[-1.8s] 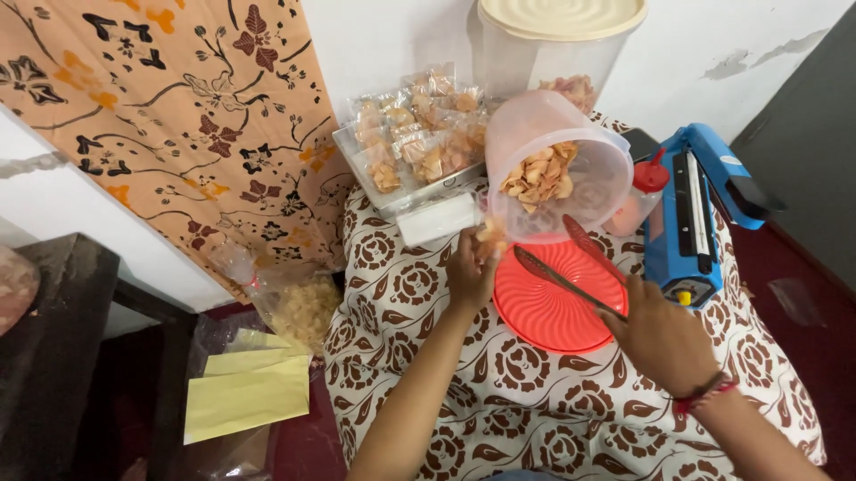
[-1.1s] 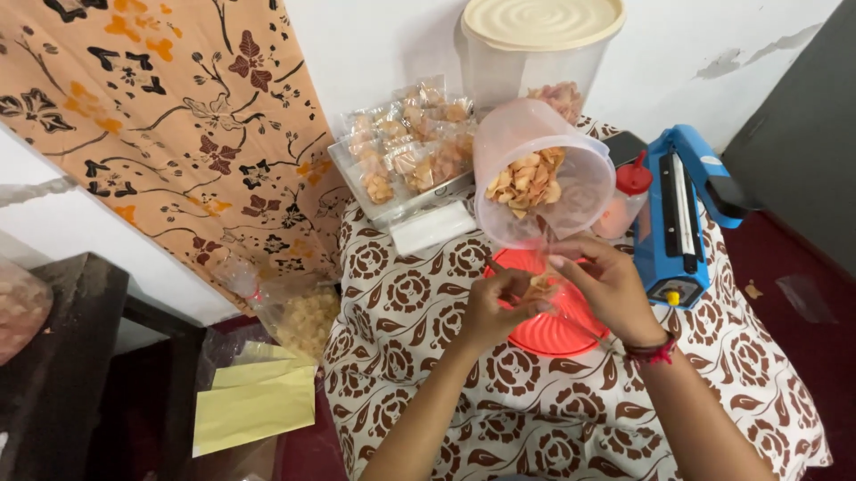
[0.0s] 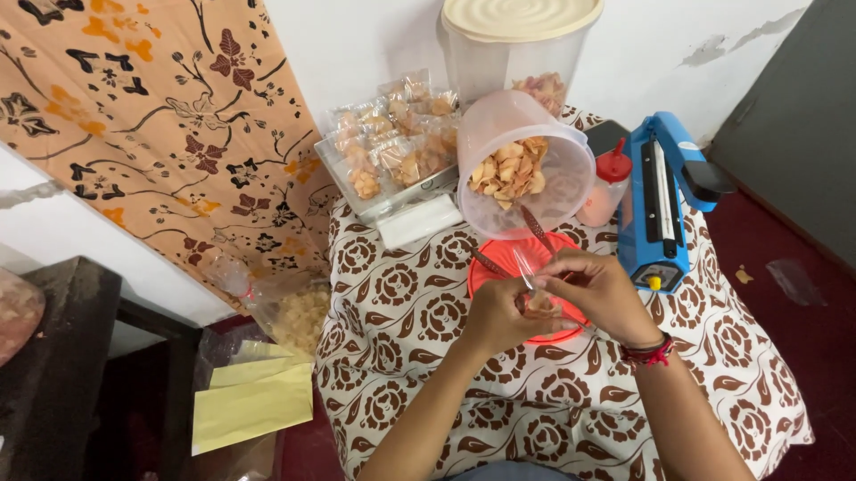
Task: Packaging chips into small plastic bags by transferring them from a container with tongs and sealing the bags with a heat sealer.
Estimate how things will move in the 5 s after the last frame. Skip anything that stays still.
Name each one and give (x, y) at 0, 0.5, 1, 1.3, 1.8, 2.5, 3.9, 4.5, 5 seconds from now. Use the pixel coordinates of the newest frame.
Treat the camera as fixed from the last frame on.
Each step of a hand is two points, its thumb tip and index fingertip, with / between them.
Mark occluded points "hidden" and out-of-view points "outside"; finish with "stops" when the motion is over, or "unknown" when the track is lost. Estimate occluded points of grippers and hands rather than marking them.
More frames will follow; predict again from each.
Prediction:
small clear plastic bag of chips: (538, 297) (553, 296) (548, 324) (556, 337) (546, 324) (548, 325) (547, 307) (665, 296) (733, 219)
left hand: (571, 323)/(539, 305) (552, 300)/(542, 274) (530, 286)/(537, 269) (518, 296)/(541, 286) (530, 290)/(537, 275) (539, 287)/(541, 288) (521, 277)/(530, 274) (540, 248)/(559, 215) (638, 194)/(697, 157)
right hand: (536, 283)/(534, 278) (567, 264)/(558, 261) (572, 279)/(565, 268) (577, 288)/(568, 281) (561, 295)/(560, 284) (546, 293)/(547, 284) (558, 304)/(552, 266) (699, 317)/(679, 293) (752, 206)/(734, 204)

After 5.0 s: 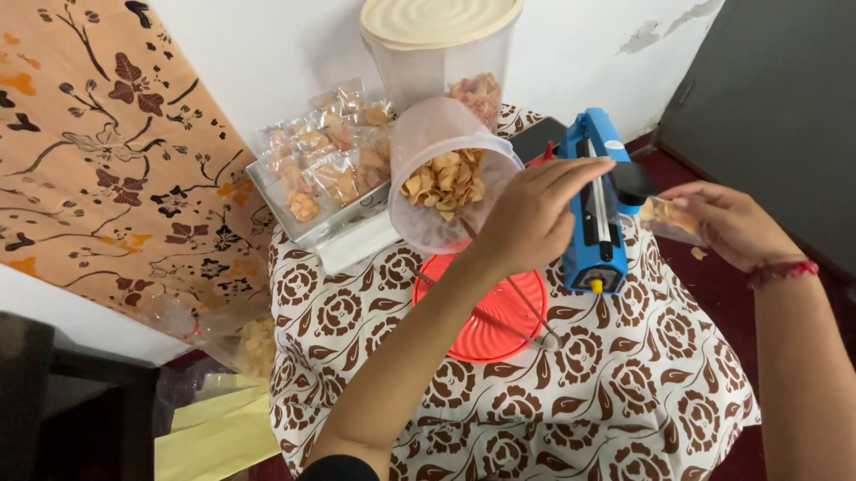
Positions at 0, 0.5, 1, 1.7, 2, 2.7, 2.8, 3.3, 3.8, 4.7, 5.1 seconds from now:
small clear plastic bag of chips: (665, 215) (659, 206) (652, 197) (648, 199) (647, 199) (648, 199) (647, 198) (649, 198) (652, 199) (628, 232) (660, 202)
left hand: (560, 205)/(611, 165) (574, 229)/(627, 186) (556, 271)/(614, 219) (565, 276)/(608, 227) (565, 279)/(608, 227) (564, 278)/(607, 227) (564, 277)/(608, 227) (564, 279)/(608, 227) (563, 272)/(610, 225) (558, 246)/(562, 204) (604, 222)/(644, 168)
right hand: (680, 201)/(664, 199) (660, 183)/(646, 183) (658, 178)/(640, 184) (654, 184)/(638, 188) (655, 183)/(639, 188) (657, 183)/(639, 189) (657, 183)/(639, 189) (658, 181)/(640, 189) (660, 183)/(642, 189) (661, 227)/(646, 220) (662, 178)/(648, 172)

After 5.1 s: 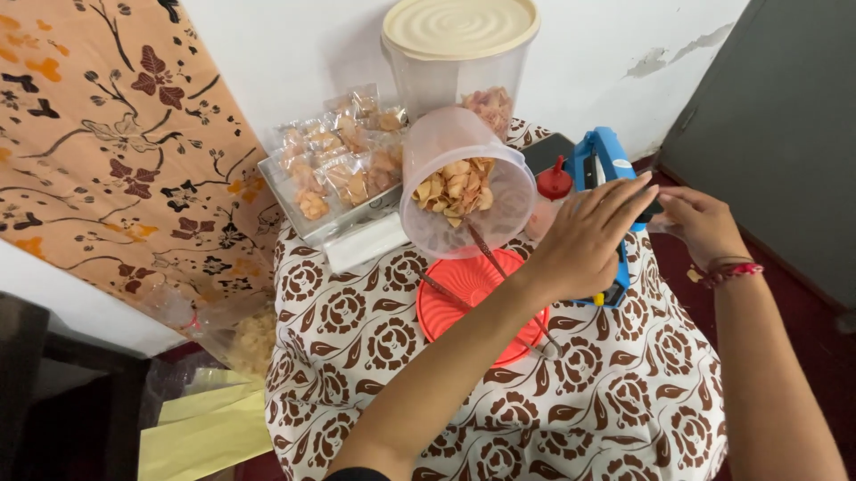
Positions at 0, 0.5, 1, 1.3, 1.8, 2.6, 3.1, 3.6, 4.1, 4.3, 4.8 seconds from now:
small clear plastic bag of chips: (661, 220) (645, 210) (645, 211) (651, 211) (645, 217) (645, 222) (629, 241) (591, 297) (540, 303) (517, 296) (515, 347)
left hand: (607, 236)/(649, 186) (583, 285)/(623, 233) (587, 293)/(621, 241) (585, 289)/(621, 239) (582, 288)/(620, 238) (580, 287)/(622, 236) (570, 274)/(595, 214) (540, 311)/(545, 273) (504, 288)/(516, 270) (485, 281)/(496, 274) (526, 334)/(525, 319)
right hand: (664, 197)/(651, 191) (658, 196)/(666, 189) (659, 196)/(672, 191) (695, 204)/(671, 219) (680, 231)/(656, 230) (643, 229)/(673, 215) (640, 248)/(664, 236) (589, 320)/(643, 309) (529, 328)/(583, 319) (531, 335)/(551, 322) (527, 328)/(522, 310)

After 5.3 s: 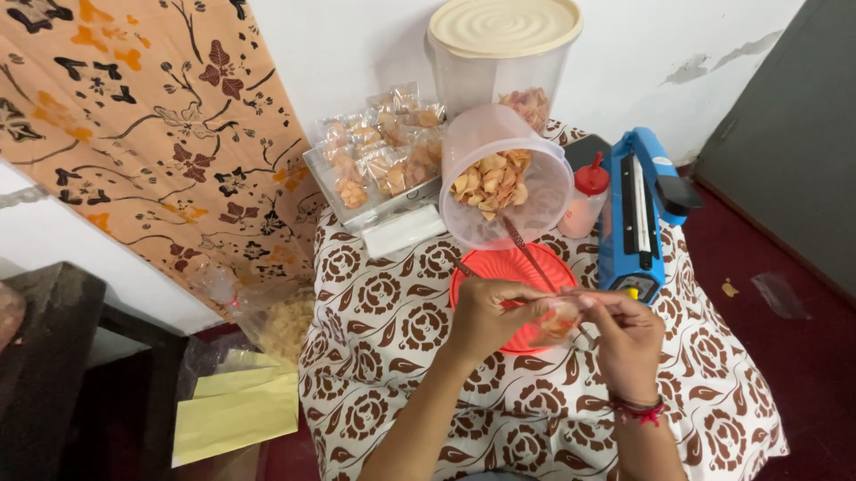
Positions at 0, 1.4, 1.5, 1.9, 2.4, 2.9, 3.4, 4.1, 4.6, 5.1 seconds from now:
small clear plastic bag of chips: (558, 321) (348, 175) (350, 178) stops
small clear plastic bag of chips: hidden hidden hidden hidden hidden hidden (399, 233) (417, 247) (479, 285) (520, 313)
left hand: (551, 305)/(549, 297) (355, 183)/(328, 172) (358, 186)/(328, 170) (382, 195)/(372, 184) (414, 246)/(413, 239) (415, 244)/(411, 233) (415, 246)/(413, 247) (424, 251)/(423, 252) (470, 293)/(465, 300) (525, 342)/(512, 311)
right hand: (583, 301)/(581, 298) (582, 267)/(594, 234) (582, 266)/(594, 235) (578, 269)/(602, 228) (566, 285)/(578, 247) (551, 295)/(551, 271) (552, 296)/(549, 276) (540, 305)/(540, 273) (514, 324)/(514, 280) (532, 318)/(511, 306)

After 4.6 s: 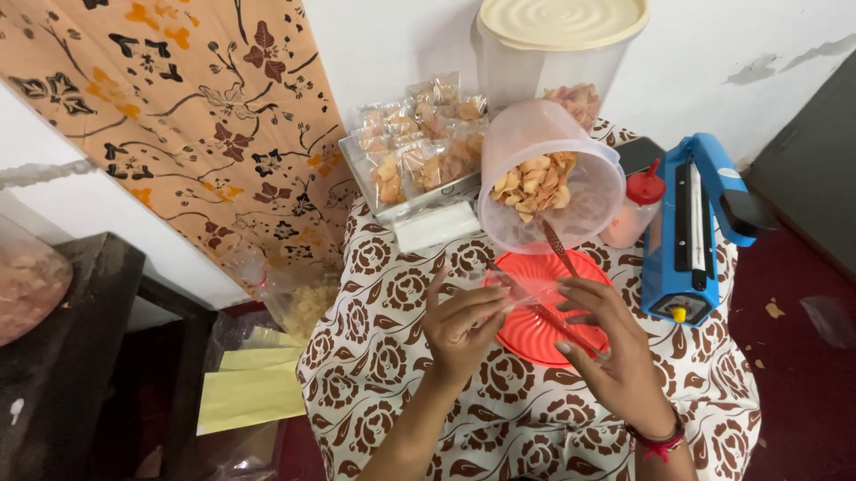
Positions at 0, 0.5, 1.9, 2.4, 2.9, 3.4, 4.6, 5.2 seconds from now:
metal tongs: (559, 297) (559, 297) (561, 293) (582, 249) (553, 209) (600, 214) (599, 225) (569, 219)
small clear plastic bag of chips: (519, 293) (559, 324) (461, 257) (471, 261) stops
left hand: (507, 299)/(502, 307) (562, 355)/(553, 324) (471, 252)/(461, 244) (484, 266)/(474, 255) (489, 275)/(481, 261) (485, 272)/(478, 264) stops
right hand: (556, 339)/(559, 292) (571, 330)/(549, 316) (562, 332)/(605, 293) (598, 270)/(611, 255) (593, 225)/(586, 222) (655, 224)/(643, 221) (648, 237)/(648, 232) (606, 223)/(610, 231)

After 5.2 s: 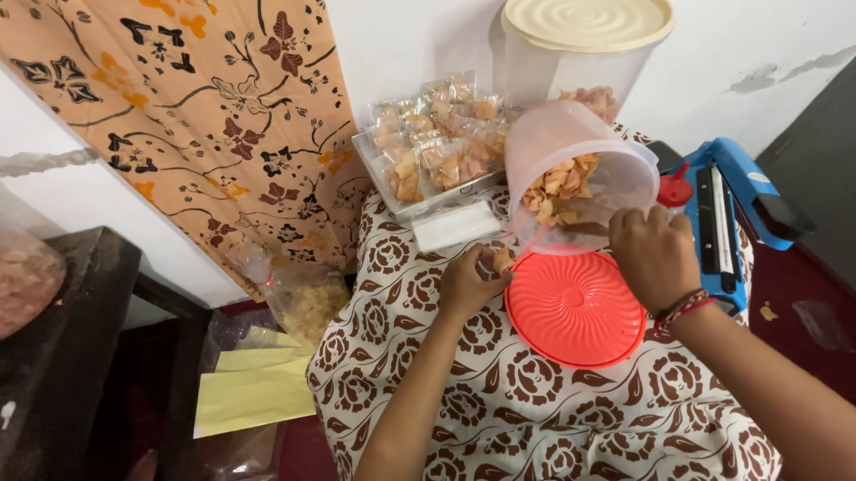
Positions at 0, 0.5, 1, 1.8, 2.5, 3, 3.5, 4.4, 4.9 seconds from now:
metal tongs: (595, 220) (586, 216) (601, 213) (635, 235) (637, 236) (621, 213) (635, 235) (584, 249) (591, 262)
right hand: (634, 225)/(638, 233) (628, 232)/(623, 229) (645, 238)/(643, 229) (675, 263)/(682, 234) (687, 259)/(699, 230) (710, 215)/(676, 209) (654, 281)/(695, 250) (591, 278)/(625, 254) (584, 294)/(616, 254)

